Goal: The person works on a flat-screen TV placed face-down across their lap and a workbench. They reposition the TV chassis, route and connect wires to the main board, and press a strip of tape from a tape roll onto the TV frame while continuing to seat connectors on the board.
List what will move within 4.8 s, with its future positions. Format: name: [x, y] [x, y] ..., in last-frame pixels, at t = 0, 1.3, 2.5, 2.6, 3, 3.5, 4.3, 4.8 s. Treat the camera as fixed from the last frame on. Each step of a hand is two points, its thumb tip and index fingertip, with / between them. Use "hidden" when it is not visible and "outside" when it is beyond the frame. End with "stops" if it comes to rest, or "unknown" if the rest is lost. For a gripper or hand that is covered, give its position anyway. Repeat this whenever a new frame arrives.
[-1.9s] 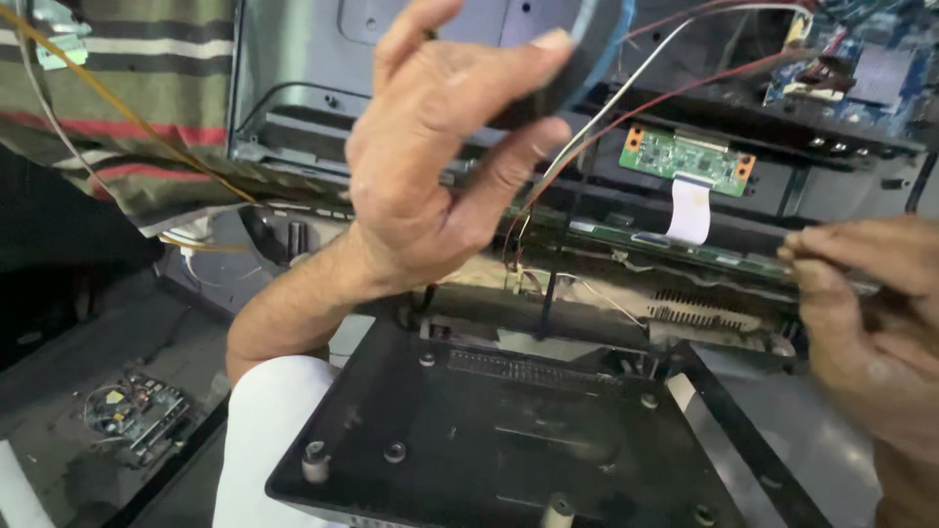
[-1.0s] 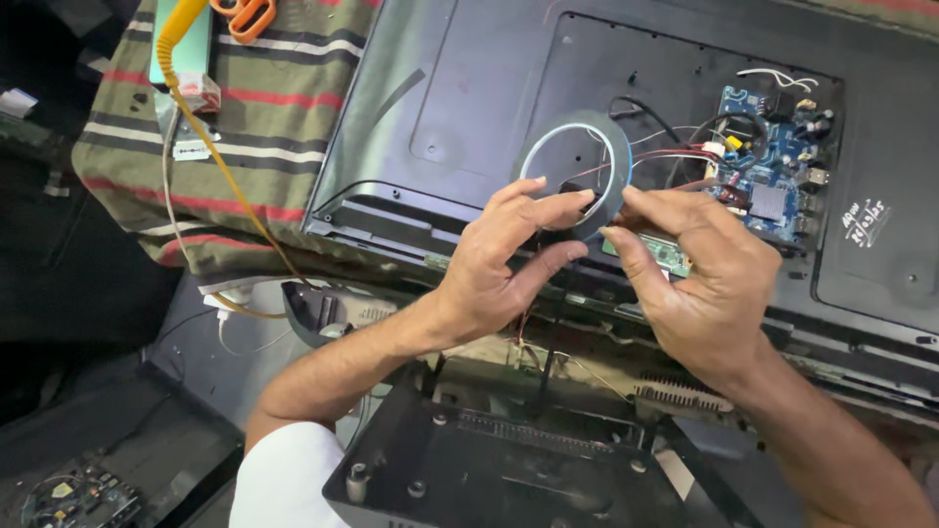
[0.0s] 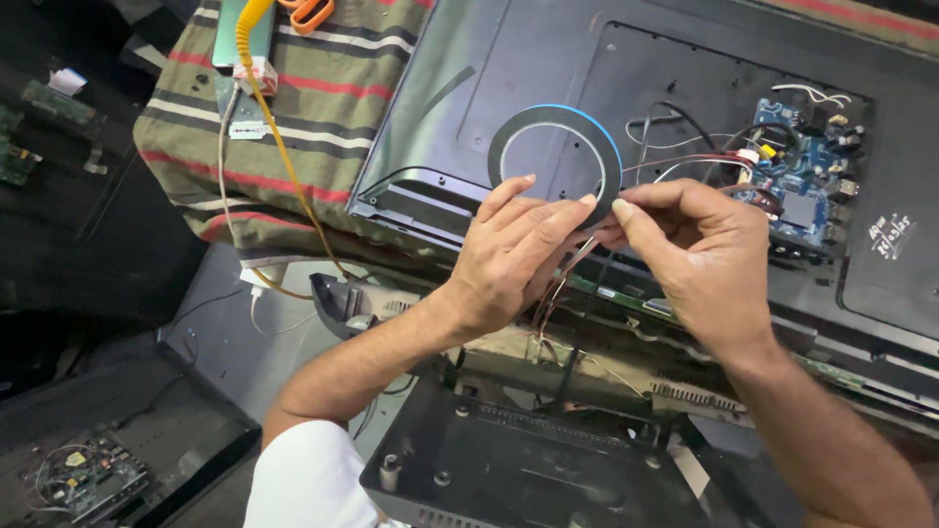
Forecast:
black foam tape roll with blue liner: [555, 167] [447, 161] [428, 192] [436, 186] [453, 179] [446, 190] [449, 194] [453, 195]
left hand: [570, 244]/[585, 199] [484, 200]/[488, 149] [480, 241]/[478, 229] [482, 240]/[479, 238] [493, 242]/[486, 244] [491, 243]/[487, 241] [498, 241]/[492, 241] [503, 240]/[496, 240]
right hand: [627, 208]/[619, 201] [508, 162]/[501, 155] [526, 238]/[531, 239] [528, 243]/[533, 239] [527, 255]/[533, 247] [526, 253]/[536, 252] [523, 254]/[537, 253] [540, 256]/[560, 252]

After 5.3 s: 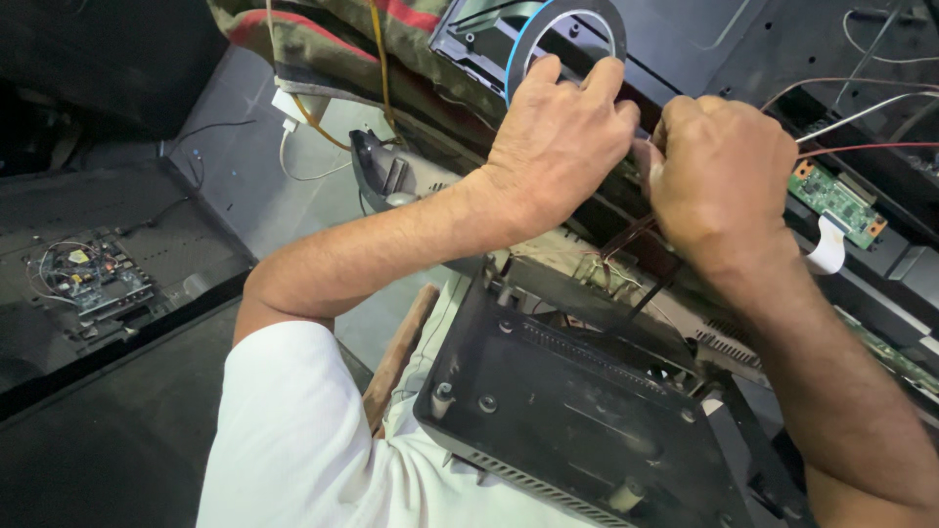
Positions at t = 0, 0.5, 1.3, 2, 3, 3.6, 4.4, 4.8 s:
black foam tape roll with blue liner: [566, 53] [549, 46] [555, 49] [571, 50] [528, 71] [558, 63] [551, 53] [555, 50]
left hand: [608, 133]/[599, 131] [587, 123]/[593, 117] [602, 128]/[603, 122] [616, 117]/[621, 103] [628, 109]/[645, 61] [597, 135]/[602, 119] stops
right hand: [638, 152]/[670, 147] [633, 150]/[672, 146] [638, 150]/[682, 144] outside outside outside [655, 150]/[631, 125] [661, 153]/[636, 127]

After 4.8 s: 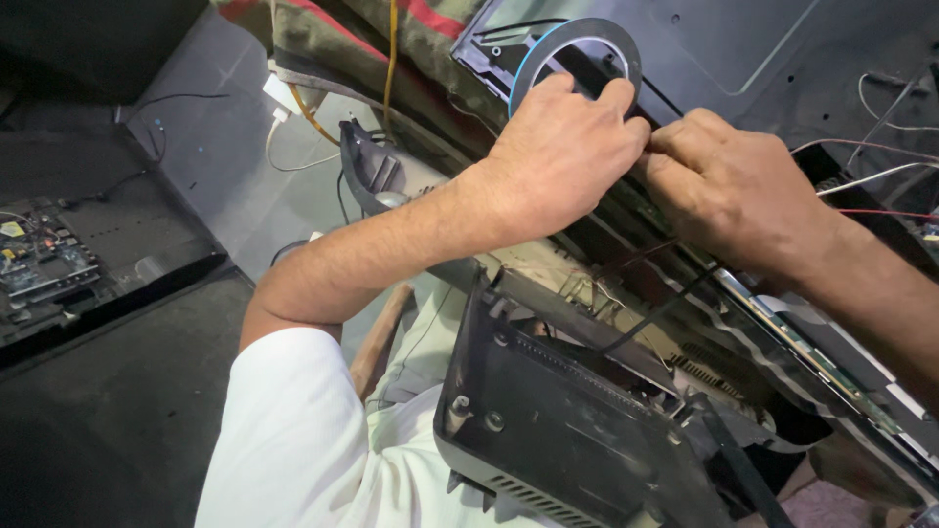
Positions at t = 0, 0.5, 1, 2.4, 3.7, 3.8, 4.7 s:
black foam tape roll with blue liner: [577, 73] [575, 74] [567, 16] [917, 446] [835, 332] [831, 329] [824, 330]
left hand: [608, 160]/[612, 147] [609, 157]/[608, 147] [627, 126]/[637, 98] [922, 475]/[920, 443] [792, 388]/[823, 388] [784, 385]/[823, 388] [776, 381]/[816, 381]
right hand: [671, 189]/[650, 162] [668, 202]/[655, 182] [745, 174]/[738, 139] [900, 445]/[898, 442] [837, 409]/[851, 409] [839, 410]/[855, 411] [833, 408]/[867, 421]

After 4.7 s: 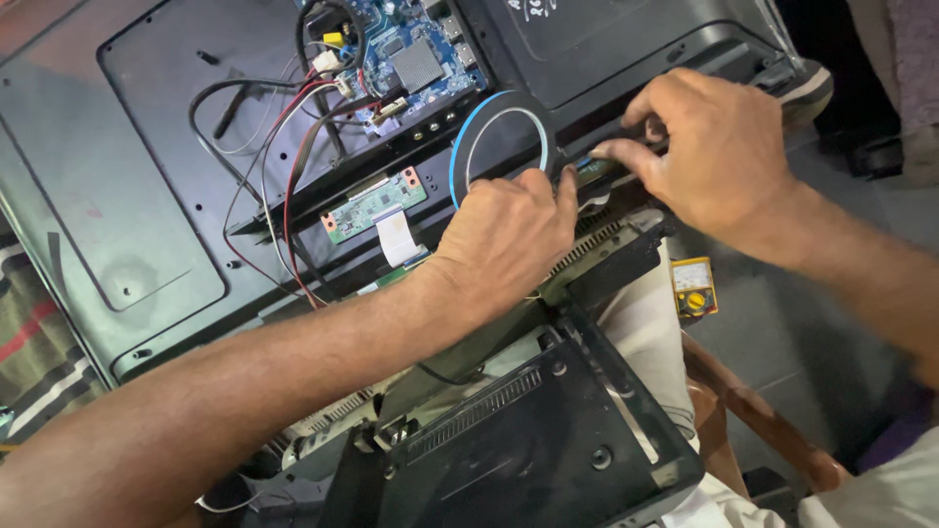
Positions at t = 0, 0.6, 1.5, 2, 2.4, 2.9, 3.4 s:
black foam tape roll with blue liner: [503, 150] [503, 152] [501, 149] [508, 145] [516, 141] [524, 135] [528, 132]
left hand: [538, 217]/[563, 169] [535, 218]/[559, 168] [534, 213]/[550, 171] [535, 216]/[526, 193] [541, 220]/[528, 203] [541, 230]/[531, 221] [542, 230]/[533, 225]
right hand: [604, 159]/[632, 130] [595, 168]/[628, 125] [616, 154]/[594, 121] [630, 188]/[592, 166] [633, 180]/[589, 166] [608, 175]/[587, 167] [600, 172]/[582, 164]

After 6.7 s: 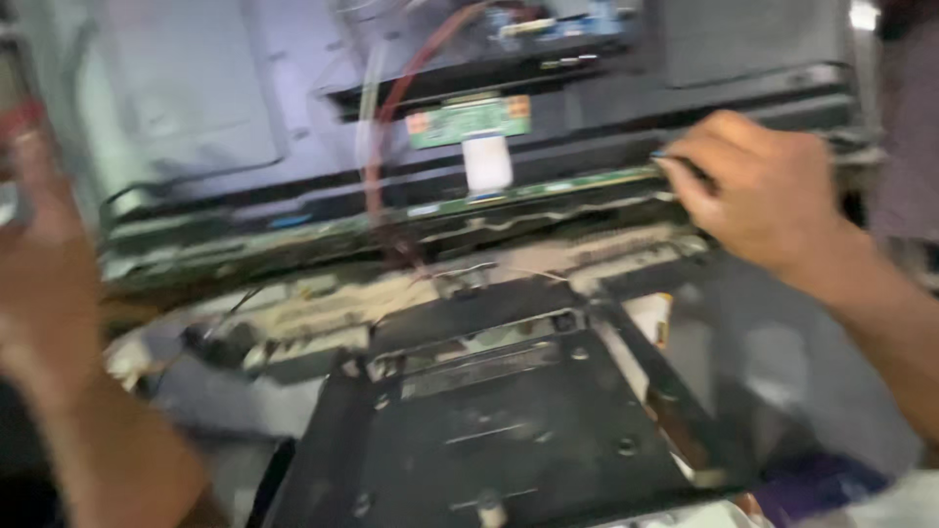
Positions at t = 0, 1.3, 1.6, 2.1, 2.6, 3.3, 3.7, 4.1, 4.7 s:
black foam tape roll with blue liner: [9, 202] hidden hidden hidden hidden hidden hidden hidden outside
small razor blade: [660, 153] [326, 171] [304, 184] [298, 184] [297, 183] hidden hidden hidden hidden
left hand: [58, 162]/[54, 143] [292, 215]/[280, 200] [294, 216]/[282, 200] [301, 209]/[287, 197] [296, 210]/[283, 198] [295, 209]/[284, 199] [294, 208]/[284, 198] [290, 210]/[281, 197] [282, 211]/[278, 198]
right hand: [678, 174]/[682, 166] [334, 169]/[313, 148] [320, 183]/[301, 170] [307, 180]/[303, 168] [305, 181]/[306, 173] [308, 185]/[298, 174] [309, 179]/[303, 172] [307, 184]/[293, 171] [300, 189]/[289, 175]

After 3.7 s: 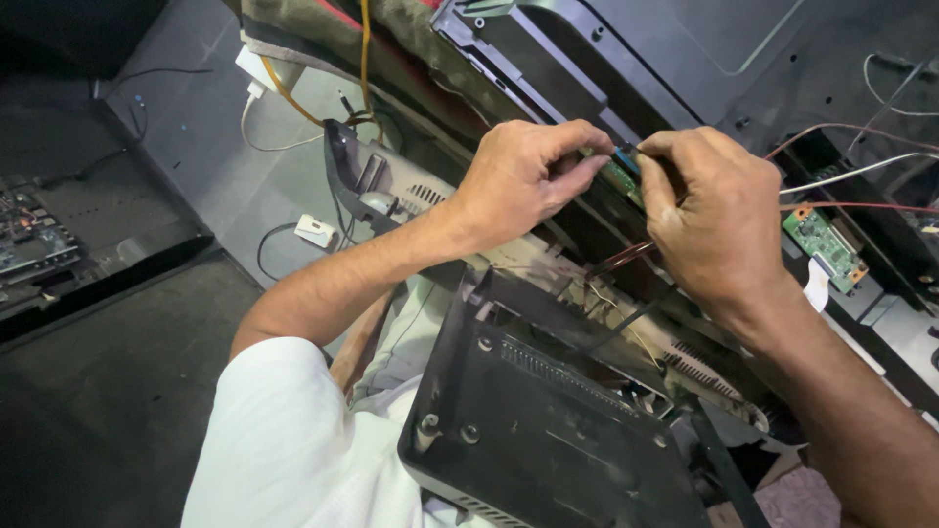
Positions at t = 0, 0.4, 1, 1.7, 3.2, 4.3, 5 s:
left hand: [605, 163]/[605, 147] [599, 159]/[603, 143] [589, 152]/[596, 140] [583, 145]/[591, 136] stops
right hand: [642, 159]/[646, 150] [635, 159]/[642, 142] [626, 156]/[635, 141] [623, 150]/[633, 135] [626, 151]/[627, 131] [621, 149]/[624, 132] [632, 149]/[635, 131]

